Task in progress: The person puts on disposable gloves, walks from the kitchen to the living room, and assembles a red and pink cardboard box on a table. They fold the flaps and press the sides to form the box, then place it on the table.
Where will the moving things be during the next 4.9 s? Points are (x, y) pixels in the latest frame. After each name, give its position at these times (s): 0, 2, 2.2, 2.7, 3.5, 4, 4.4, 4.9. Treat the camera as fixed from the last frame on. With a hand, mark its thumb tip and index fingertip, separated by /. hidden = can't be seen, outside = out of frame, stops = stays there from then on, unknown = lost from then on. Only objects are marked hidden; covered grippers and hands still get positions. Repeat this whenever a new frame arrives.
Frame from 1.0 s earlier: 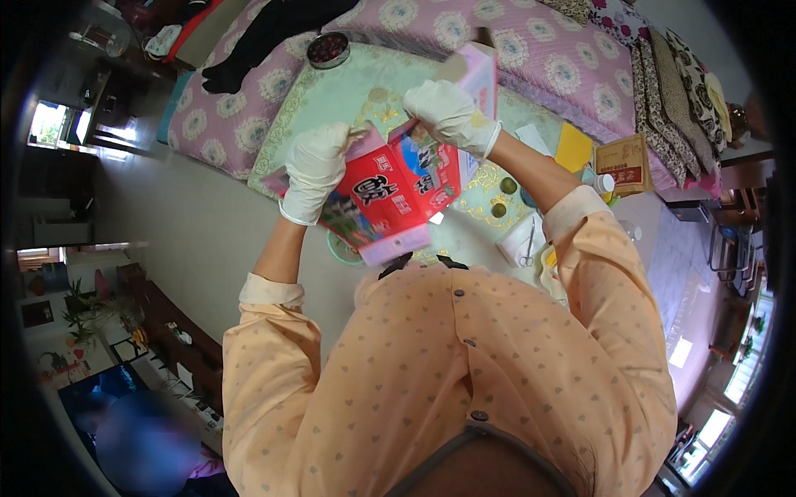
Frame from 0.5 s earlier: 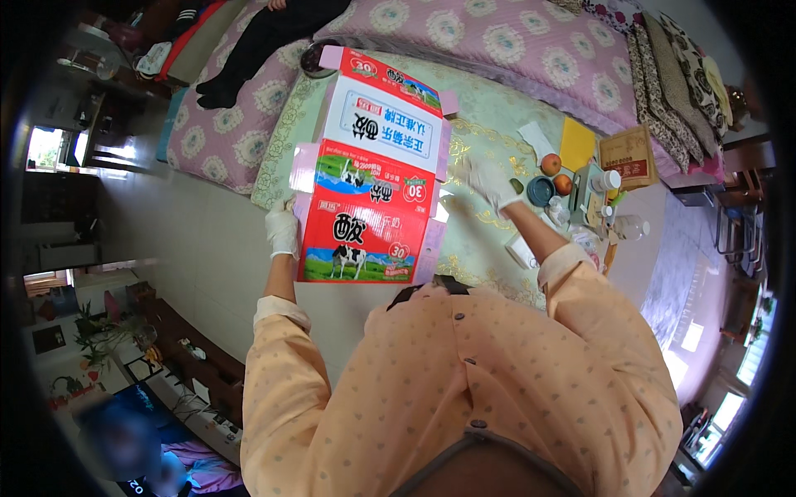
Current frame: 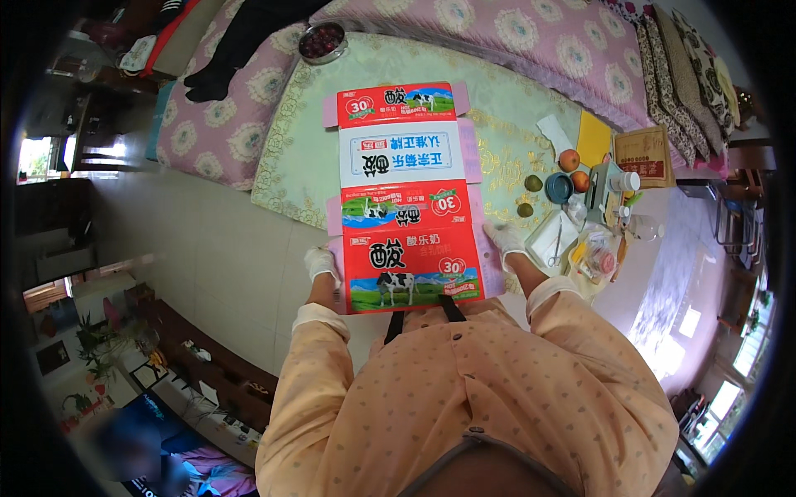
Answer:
red and pink flattened cardboard box: (404, 193) (415, 212) (412, 210) (412, 214) (440, 219) (436, 223) (425, 214) (402, 204)
left hand: (326, 244)/(325, 248) (401, 246)/(361, 226) (399, 243)/(360, 222) (382, 258)/(366, 228) (350, 180)/(340, 168) (351, 177)/(347, 177) (320, 182)/(324, 178) (310, 181)/(311, 175)
right hand: (485, 225)/(497, 230) (542, 242)/(521, 253) (504, 279)/(497, 293) (469, 280)/(462, 277) (511, 282)/(514, 279) (521, 288)/(520, 286) (522, 279)/(519, 279) (505, 239)/(501, 242)

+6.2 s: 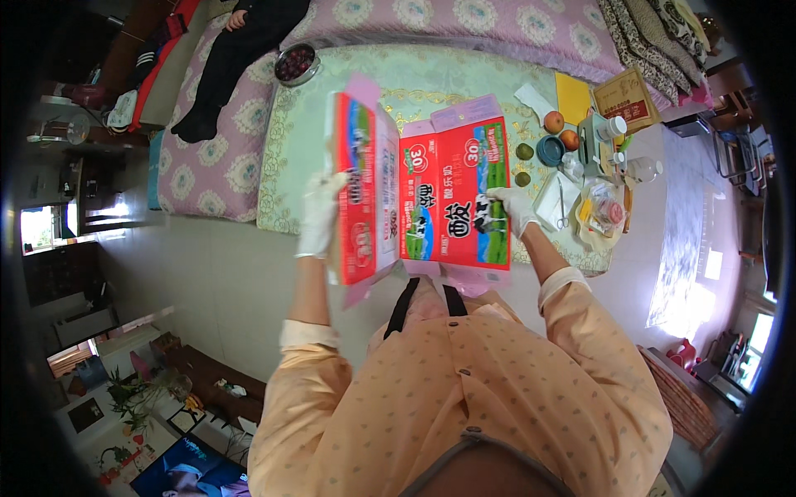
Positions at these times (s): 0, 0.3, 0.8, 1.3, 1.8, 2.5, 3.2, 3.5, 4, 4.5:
red and pink flattened cardboard box: (407, 196) (393, 204) (387, 205) (383, 200) (386, 200) (384, 196) stops
left hand: (345, 174)/(347, 174) (285, 209)/(282, 213) (283, 218)/(279, 225) (333, 196)/(313, 172) (342, 201)/(324, 168) unknown
right hand: (490, 189)/(486, 193) (488, 187)/(490, 188) (486, 193)/(501, 192) (414, 170)/(420, 142) (405, 159)/(410, 135) (399, 153)/(412, 122) (400, 183)/(413, 153) (398, 143)/(412, 135) (422, 130)/(404, 123) (470, 138)/(462, 141)

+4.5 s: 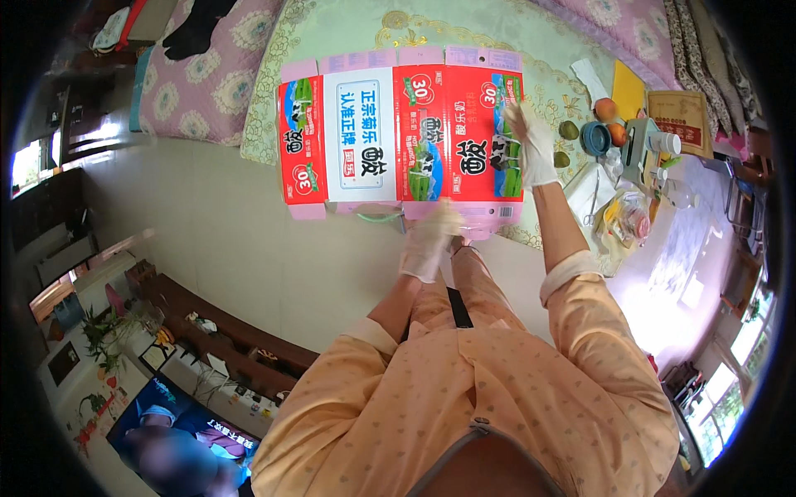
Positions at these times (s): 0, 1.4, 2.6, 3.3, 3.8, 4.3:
red and pink flattened cardboard box: (397, 134) (400, 129) (401, 116) stops
left hand: (455, 215)/(459, 217) (335, 186)/(329, 189) (428, 200)/(398, 161) (449, 183)/(423, 150) (389, 171)/(346, 161) (372, 174)/(332, 166)
right hand: (526, 102)/(512, 102) (502, 186)/(519, 189) (514, 184)/(520, 187) (499, 190)/(506, 188) (509, 178)/(508, 177) (512, 184)/(513, 181)

